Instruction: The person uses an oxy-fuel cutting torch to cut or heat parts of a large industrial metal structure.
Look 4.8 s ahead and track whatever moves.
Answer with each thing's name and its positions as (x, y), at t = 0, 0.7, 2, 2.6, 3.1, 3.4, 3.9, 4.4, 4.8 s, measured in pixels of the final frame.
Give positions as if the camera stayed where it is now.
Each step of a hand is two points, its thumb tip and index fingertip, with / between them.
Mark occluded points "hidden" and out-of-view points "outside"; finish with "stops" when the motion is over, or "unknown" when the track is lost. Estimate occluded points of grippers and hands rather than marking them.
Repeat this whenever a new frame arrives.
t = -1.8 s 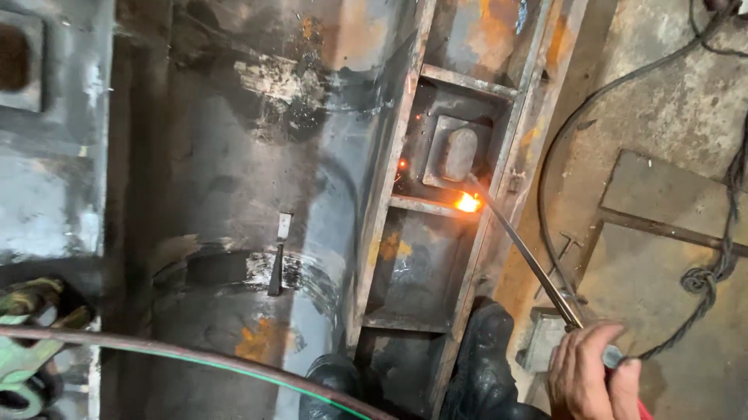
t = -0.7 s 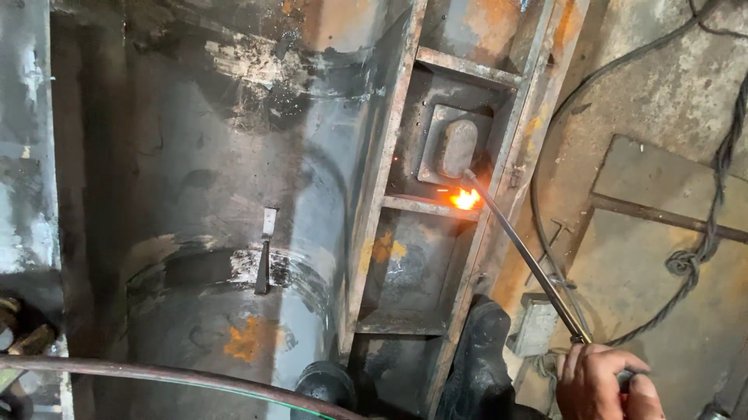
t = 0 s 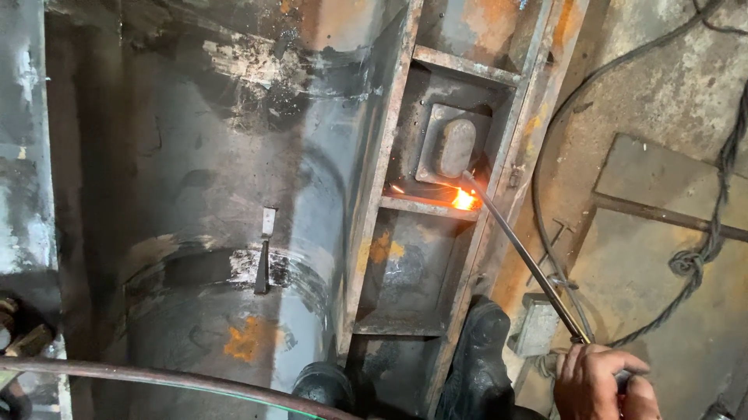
oxy-fuel cutting torch with red handle: (552, 294) (553, 289) (553, 287) (551, 285) (545, 292) (546, 297) (543, 309) (558, 335) (517, 319)
left hand: (634, 376)/(629, 370) (640, 374)/(633, 365) (644, 366)/(635, 360) (640, 369)/(632, 364) (624, 373)/(618, 369) (627, 374)/(618, 365) (607, 367)/(601, 361) (603, 387)/(600, 376) (587, 383)/(589, 373)
right hand: (640, 383)/(623, 372) (644, 381)/(632, 376) (640, 370)/(635, 370) (643, 368)/(642, 370) (622, 373)/(620, 371) (623, 358)/(631, 368) (594, 361)/(599, 356) unknown

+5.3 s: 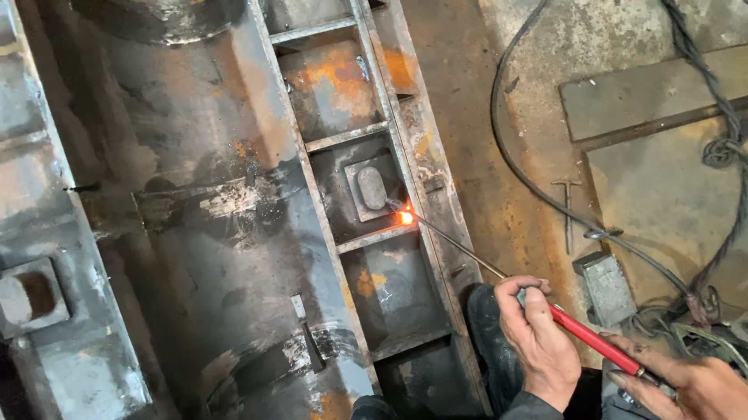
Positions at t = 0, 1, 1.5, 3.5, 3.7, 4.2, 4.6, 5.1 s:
oxy-fuel cutting torch with red handle: (494, 271) (489, 272) (494, 273) (517, 262) (516, 261) (521, 260) (505, 260) (529, 263)
left hand: (531, 294)/(536, 284) (527, 295)/(533, 287) (529, 294)/(535, 285) (550, 280)/(552, 272) stops
right hand: (619, 383)/(618, 341) (615, 385)/(606, 334) (620, 381)/(613, 334) (699, 358)/(687, 321) (671, 365)/(662, 327) (678, 361)/(667, 322) unknown

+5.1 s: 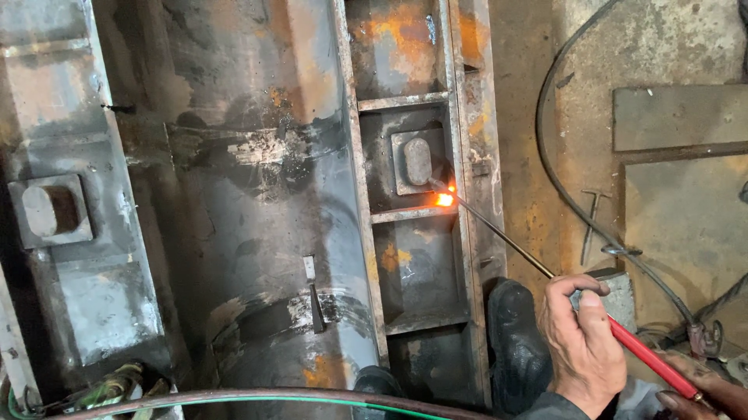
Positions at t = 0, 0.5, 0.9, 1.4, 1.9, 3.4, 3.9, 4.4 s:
oxy-fuel cutting torch with red handle: (540, 266) (540, 267) (541, 267) (543, 267) (543, 264) (530, 244) (534, 235) (535, 240)
left hand: (592, 297)/(592, 287) (591, 297)/(593, 290) (591, 297)/(593, 290) (593, 295)/(593, 287) (594, 295)/(593, 286) (588, 279)/(585, 262) (600, 277)/(580, 246) (600, 274)/(577, 250)
right hand: (660, 398)/(657, 353) (661, 397)/(664, 355) (661, 401)/(660, 354) (667, 398)/(666, 356) (713, 400)/(714, 355) unknown

